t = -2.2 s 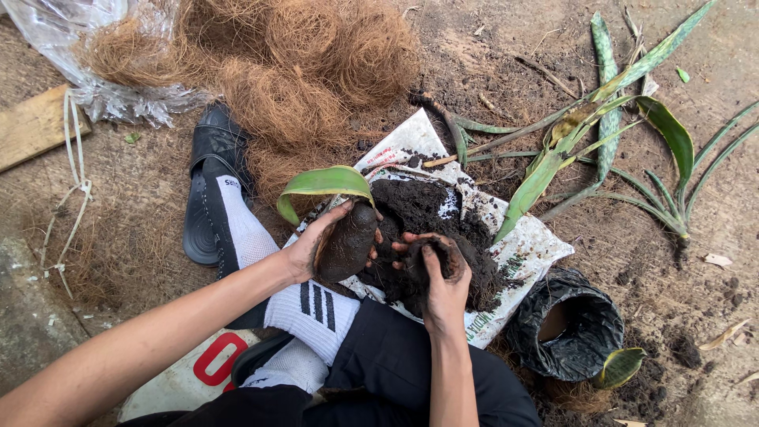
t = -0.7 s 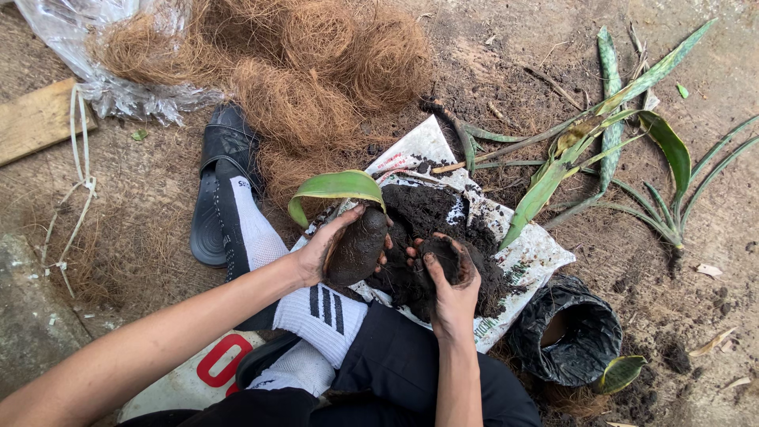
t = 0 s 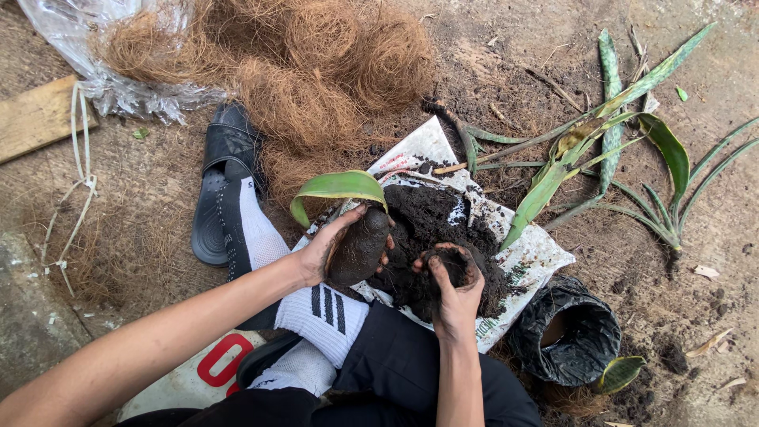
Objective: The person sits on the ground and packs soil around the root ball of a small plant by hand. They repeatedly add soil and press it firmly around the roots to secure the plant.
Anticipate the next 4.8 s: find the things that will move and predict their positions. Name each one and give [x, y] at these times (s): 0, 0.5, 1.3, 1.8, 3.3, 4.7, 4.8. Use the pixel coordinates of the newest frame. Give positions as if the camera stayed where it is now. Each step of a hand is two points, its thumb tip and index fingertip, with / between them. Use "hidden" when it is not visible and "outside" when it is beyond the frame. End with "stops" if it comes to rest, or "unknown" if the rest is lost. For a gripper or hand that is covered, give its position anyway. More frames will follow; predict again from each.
clump of dark soil: [448, 267] [443, 260] [449, 254] [460, 251] [486, 279] [550, 325] [554, 328]
left hand: [359, 208]/[389, 225] [360, 208]/[389, 225] [358, 207]/[387, 225] [357, 206]/[386, 224] [350, 202]/[380, 221] [344, 200]/[377, 219] [344, 199]/[376, 220]
right hand: [432, 259]/[437, 247] [433, 263]/[446, 232] [426, 265]/[437, 241] [437, 262]/[445, 243] [477, 270]/[475, 259] [548, 315]/[555, 305] [557, 322]/[567, 308]

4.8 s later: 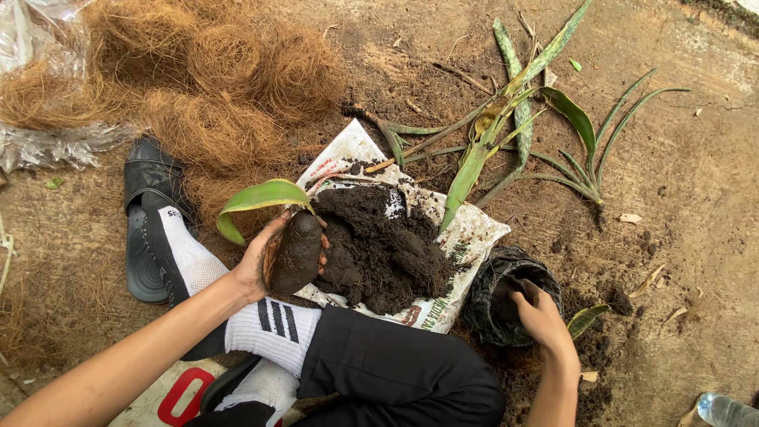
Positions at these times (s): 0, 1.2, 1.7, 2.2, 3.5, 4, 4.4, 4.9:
small plant with soil-packed root ball: [296, 250] [298, 251] [308, 249] [279, 228] [316, 249] [335, 252] [332, 249] [338, 245]
clump of dark soil: [512, 297] [456, 256] [430, 256] [423, 244] [423, 251] [418, 246] [401, 239] [399, 256]
left hand: [284, 212]/[321, 227] [289, 213]/[324, 227] [295, 214]/[337, 219] [269, 187]/[309, 182] [304, 224]/[347, 197] [341, 234]/[355, 204] [339, 238]/[352, 207] [329, 221]/[351, 199]
right hand: [513, 290]/[521, 276] [453, 258]/[468, 246] [430, 257]/[436, 241] [425, 240]/[432, 228] [420, 257]/[434, 239] [416, 254]/[425, 244] [398, 247]/[422, 232] [387, 252]/[396, 229]

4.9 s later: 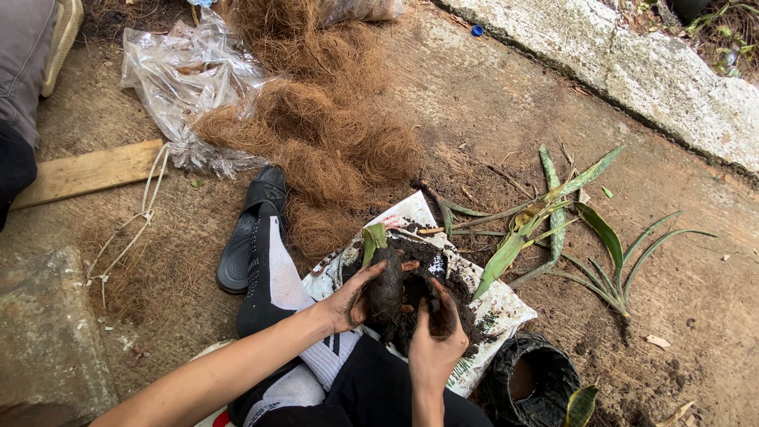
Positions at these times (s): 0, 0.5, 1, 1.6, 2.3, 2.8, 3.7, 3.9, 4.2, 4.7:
clump of dark soil: [434, 308] [419, 306] [410, 315] hidden hidden hidden hidden hidden hidden hidden
right hand: [425, 301]/[436, 284] [414, 304]/[424, 280] [400, 316]/[413, 292] [379, 327]/[393, 295] [380, 319]/[398, 285] [384, 319]/[407, 285] [371, 323]/[403, 283] [367, 321]/[396, 281] [365, 313]/[396, 276] [392, 308]/[416, 277]

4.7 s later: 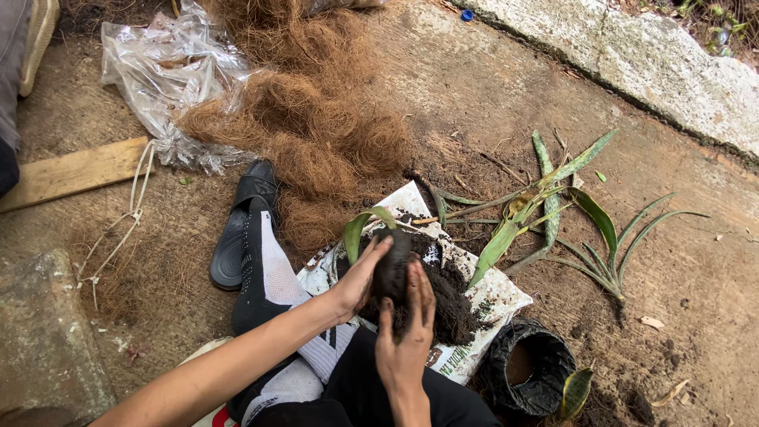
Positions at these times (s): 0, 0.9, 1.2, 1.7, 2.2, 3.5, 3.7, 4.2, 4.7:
left hand: [389, 244]/[392, 234] [411, 261]/[391, 238] [412, 261]/[385, 238] [409, 264]/[408, 244] [401, 253]/[409, 242] [390, 251]/[414, 239] [396, 260]/[418, 247] [402, 263]/[409, 242] [404, 258]/[414, 244]
right hand: [387, 299]/[411, 267] [393, 310]/[423, 275] [385, 318]/[419, 284] [391, 319]/[423, 282] [387, 318]/[408, 281] [402, 331]/[414, 283] [412, 332]/[427, 289] [389, 333]/[417, 290] [381, 332]/[417, 285]

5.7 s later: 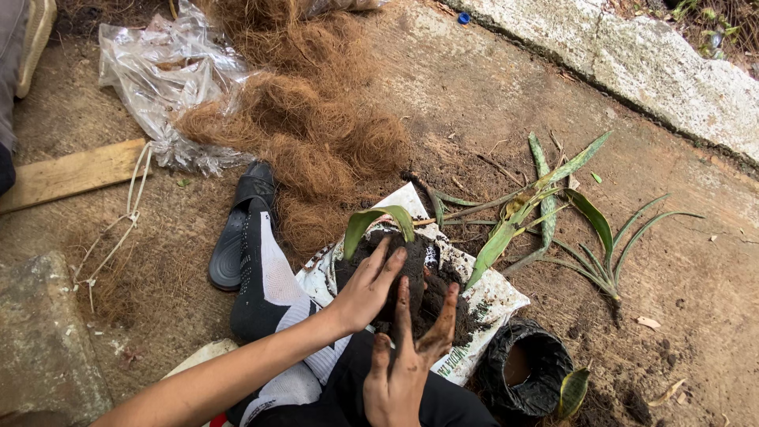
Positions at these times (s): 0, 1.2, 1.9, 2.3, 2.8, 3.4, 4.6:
small plant with soil-packed root ball: [401, 276] [384, 271] [383, 264] [390, 266] [389, 267] [387, 266] [383, 272]
left hand: [399, 258]/[383, 240] [381, 238]/[406, 244] [395, 245]/[395, 231] [397, 250]/[394, 229] [392, 247]/[387, 227] [389, 242]/[379, 228] [375, 227]/[402, 252]
right hand: [382, 332]/[410, 287] [413, 330]/[441, 298] [367, 318]/[405, 276] [374, 314]/[405, 271] [381, 307]/[413, 266] [368, 321]/[404, 278] [356, 336]/[400, 291]

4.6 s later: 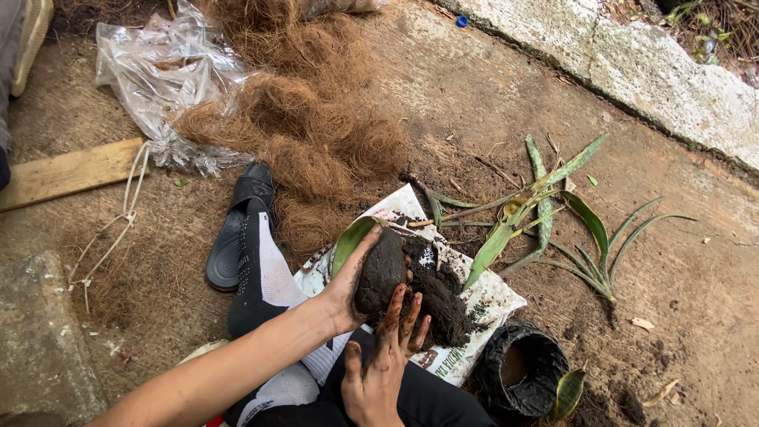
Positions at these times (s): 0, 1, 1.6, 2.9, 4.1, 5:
small plant with soil-packed root ball: [381, 273] [366, 254] [364, 251] [373, 262] [396, 280] [397, 279]
left hand: [373, 228]/[400, 252] [375, 243]/[383, 227] [375, 245]/[383, 234] [365, 240]/[393, 242] [391, 270]/[403, 246] [376, 272]/[413, 250]
right hand: [354, 337]/[398, 292] [472, 336]/[476, 317] [473, 333]/[462, 318] [474, 330]/[454, 313] stops

